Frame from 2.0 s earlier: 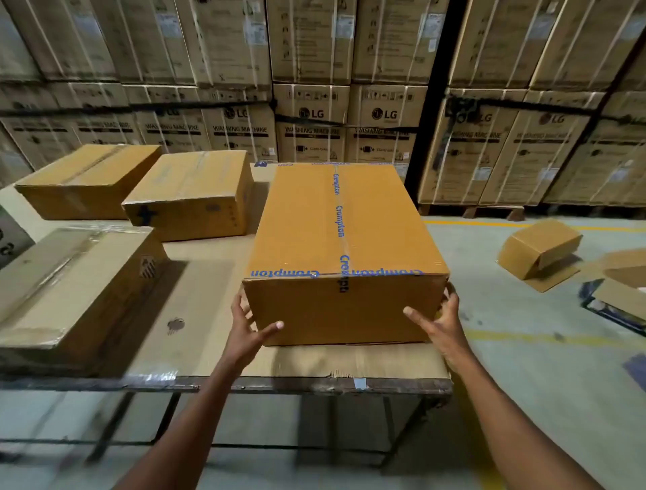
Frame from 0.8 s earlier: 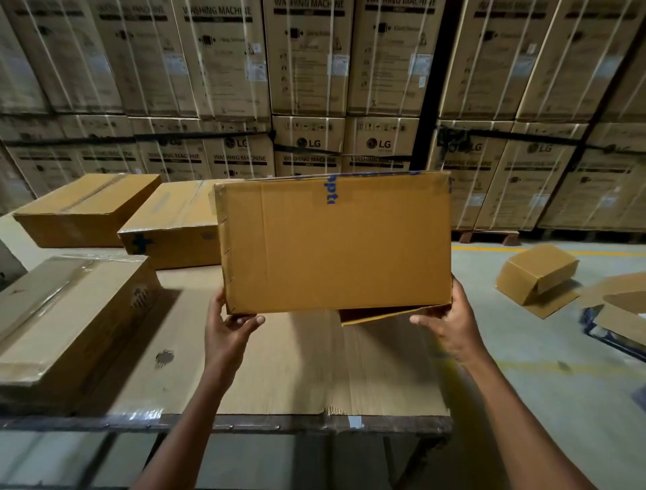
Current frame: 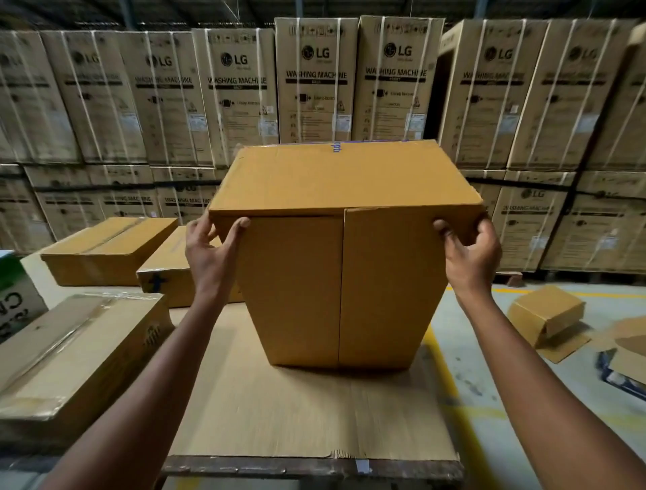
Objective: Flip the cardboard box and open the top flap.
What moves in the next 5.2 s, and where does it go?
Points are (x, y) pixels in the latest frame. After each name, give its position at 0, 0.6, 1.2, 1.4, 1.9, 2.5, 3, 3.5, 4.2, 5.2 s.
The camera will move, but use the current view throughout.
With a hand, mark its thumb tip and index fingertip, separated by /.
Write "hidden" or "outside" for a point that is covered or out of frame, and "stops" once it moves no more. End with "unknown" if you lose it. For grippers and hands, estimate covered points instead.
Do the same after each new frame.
large orange-brown cardboard box: (343, 253) (341, 282) (342, 282) (341, 270) (344, 317) (345, 342) (360, 347) stops
left hand: (244, 218)/(223, 205) (283, 273)/(240, 242) (290, 346)/(262, 338) (285, 326)/(258, 322) (280, 314)/(266, 321) (265, 349)/(268, 341) (277, 355)/(277, 344) (278, 357)/(277, 346) (278, 357)/(276, 347) (347, 390)/(337, 347)
right hand: (437, 219)/(457, 225) (398, 277)/(441, 248) (394, 345)/(420, 340) (400, 321)/(421, 328) (415, 310)/(429, 326) (424, 345)/(427, 340) (443, 352)/(441, 343) (448, 355)/(445, 346) (449, 354)/(444, 347) (358, 389)/(364, 349)

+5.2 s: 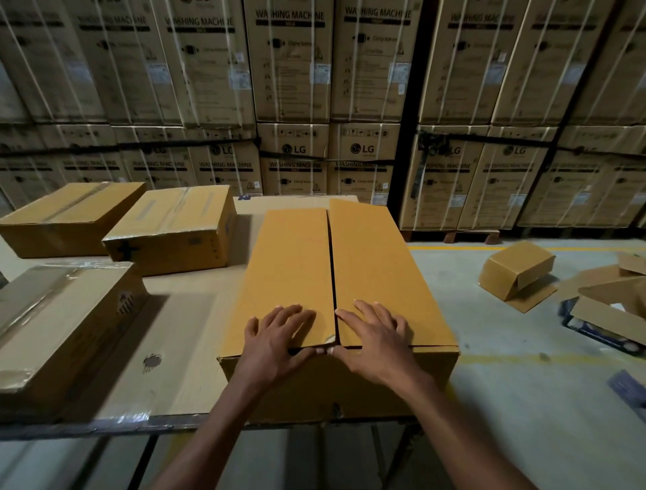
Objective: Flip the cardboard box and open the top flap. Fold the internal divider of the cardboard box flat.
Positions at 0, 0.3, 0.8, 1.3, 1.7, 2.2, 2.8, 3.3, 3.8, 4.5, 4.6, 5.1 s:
large orange-brown cardboard box: (335, 308) (335, 309) (339, 306) (336, 312) (325, 313) (338, 308) (346, 309) (317, 305) (324, 309) (326, 310) (327, 311) (334, 319)
left hand: (320, 347)/(311, 306) (317, 346)/(309, 308) (464, 328)/(433, 250) (500, 348)/(509, 331) (479, 362)/(461, 354) (398, 310)/(395, 290) (302, 264)/(299, 250) (137, 294)/(141, 284) (207, 325)/(221, 331) (293, 287)/(292, 273) (296, 281)/(295, 267) (266, 214)/(266, 234)
right hand: (331, 346)/(338, 307) (339, 325)/(341, 293) (457, 244)/(440, 232) (535, 309)/(534, 301) (477, 364)/(468, 370) (441, 275)/(434, 271) (301, 229)/(299, 227) (175, 307)/(179, 290) (211, 329)/(216, 335) (349, 279)/(354, 276) (350, 273)/(354, 269) (381, 227)/(373, 236)

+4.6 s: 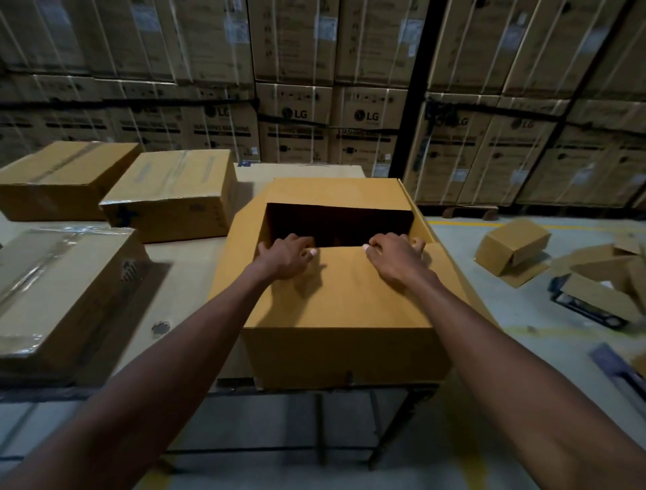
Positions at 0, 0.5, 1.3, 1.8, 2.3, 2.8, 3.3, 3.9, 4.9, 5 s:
large orange-brown cardboard box: (343, 283) (348, 287) (340, 297) (338, 283) (332, 310) (332, 316) (333, 304) (337, 284) (340, 298) (340, 296)
left hand: (312, 252)/(310, 237) (292, 180)/(290, 201) (313, 351)/(321, 315) (315, 343)/(319, 331) (351, 332)/(323, 326) (344, 256)/(334, 242) (330, 206)/(316, 176) (314, 191)/(312, 171) (314, 191)/(305, 180) (310, 198)/(301, 190)
right hand: (369, 245)/(372, 241) (414, 197)/(404, 207) (384, 366)/(373, 330) (376, 350)/(377, 333) (376, 315)/(382, 329) (360, 248)/(362, 231) (346, 207)/(354, 176) (346, 194)/(346, 167) (358, 199)/(358, 173) (360, 203)/(362, 178)

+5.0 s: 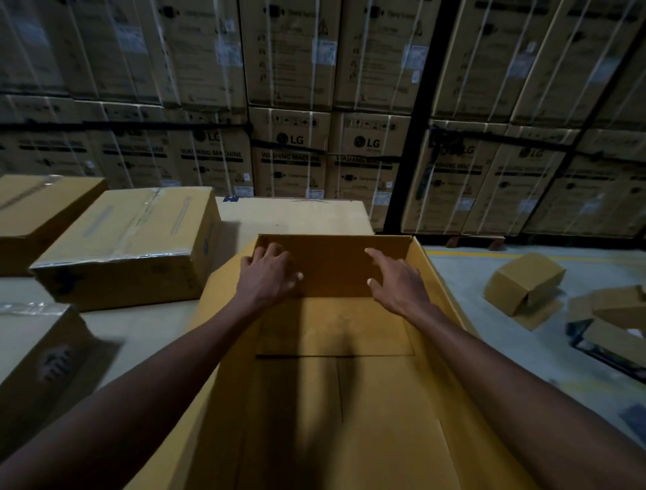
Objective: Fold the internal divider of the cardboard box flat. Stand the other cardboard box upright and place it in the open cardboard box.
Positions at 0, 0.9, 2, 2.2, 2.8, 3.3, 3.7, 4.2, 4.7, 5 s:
large orange-brown cardboard box: (338, 359) outside (367, 338) stops
Flipkart cardboard box with blue logo: (133, 247) (133, 247) (133, 247) (133, 247) (133, 247) (133, 247) (133, 247) (134, 243) (158, 247) (160, 247)
left hand: (301, 275)/(290, 261) outside/(221, 477) outside outside outside outside outside (16, 266)/(17, 258) (56, 261)/(63, 268) (46, 248)/(66, 267)
right hand: (369, 282)/(370, 247) outside/(486, 476) outside outside outside outside (32, 351)/(45, 343) (124, 256)/(151, 252) (168, 248)/(202, 260) (188, 251)/(209, 276)

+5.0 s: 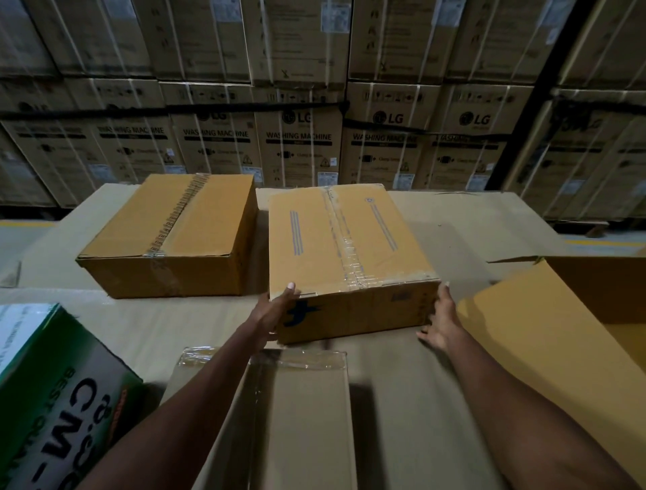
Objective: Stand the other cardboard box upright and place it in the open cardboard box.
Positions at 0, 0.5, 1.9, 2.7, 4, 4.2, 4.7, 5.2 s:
Flipkart cardboard box with blue logo: (350, 261) (350, 260) (448, 278) (469, 309) (433, 362) (429, 355) (409, 345) (411, 328)
left hand: (296, 280)/(282, 293) (296, 281)/(281, 291) (497, 348)/(430, 284) (568, 428)/(460, 327) (578, 484)/(446, 338) outside/(456, 341) (546, 455)/(421, 331) (509, 378)/(406, 291)
right hand: (446, 278)/(438, 300) (445, 285)/(429, 297) (593, 271)/(589, 254) (621, 305)/(608, 279) (548, 250)/(521, 249) (510, 204)/(529, 193) (491, 210)/(484, 205) (481, 204)/(441, 227)

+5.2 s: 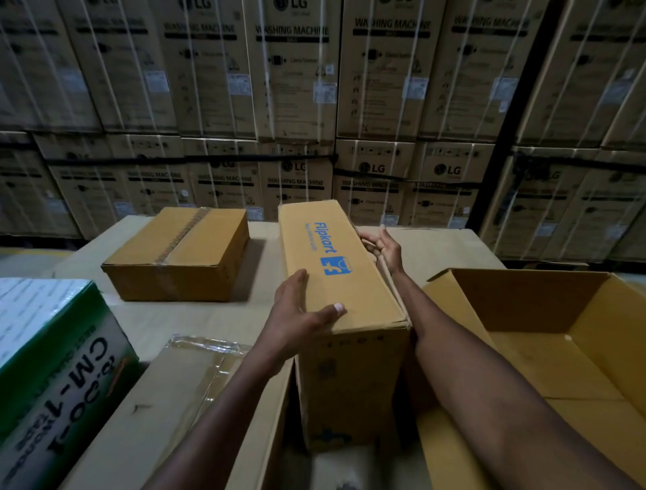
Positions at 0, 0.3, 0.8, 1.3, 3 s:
Flipkart cardboard box with blue logo: (345, 318) (352, 333) (365, 460) outside (358, 428)
pale flat box with clear tape: (187, 416) (187, 416) (187, 416) outside (241, 308)
left hand: (343, 303)/(305, 266) (336, 329)/(304, 280) (281, 452)/(280, 384) outside (254, 321)/(255, 311)
right hand: (376, 222)/(356, 239) (357, 257)/(356, 250) (386, 349)/(376, 320) (408, 409)/(400, 375) (398, 403)/(398, 349)

